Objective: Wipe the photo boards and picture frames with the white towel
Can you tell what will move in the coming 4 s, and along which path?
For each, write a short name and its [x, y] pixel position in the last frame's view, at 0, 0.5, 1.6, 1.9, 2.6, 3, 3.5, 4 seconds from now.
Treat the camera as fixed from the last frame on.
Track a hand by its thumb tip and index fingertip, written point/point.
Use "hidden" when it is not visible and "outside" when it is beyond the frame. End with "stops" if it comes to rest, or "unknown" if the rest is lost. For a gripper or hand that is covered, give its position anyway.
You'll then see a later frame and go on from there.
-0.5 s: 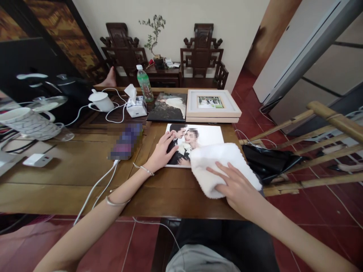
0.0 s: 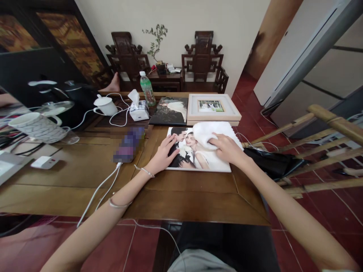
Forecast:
white folded towel: [216, 135] [225, 171] [212, 158] [205, 134] [208, 154] [202, 136] [214, 164] [189, 150]
left hand: [179, 150]/[179, 138] [179, 149]/[179, 138] [177, 149]/[179, 138] [176, 149]/[178, 138] [175, 148]/[178, 137] [175, 148]/[178, 137] [175, 148]/[178, 137] [164, 138]/[169, 129]
right hand: [221, 148]/[206, 143] [234, 193]/[219, 196] [215, 176]/[196, 170] [199, 143]/[190, 140] [213, 171]/[194, 166] [199, 145]/[186, 142] [222, 184]/[198, 180] [185, 168]/[173, 171]

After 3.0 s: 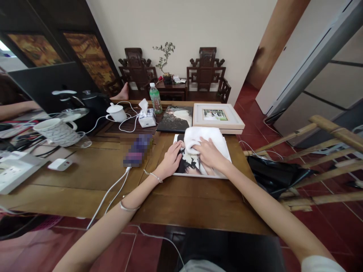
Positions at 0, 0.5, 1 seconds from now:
white folded towel: [206, 143] [219, 171] [194, 157]
left hand: [181, 154]/[183, 143] [181, 154]/[183, 144] [171, 144]/[176, 136]
right hand: [204, 152]/[191, 148] [226, 191]/[203, 186] [191, 174]/[179, 176]

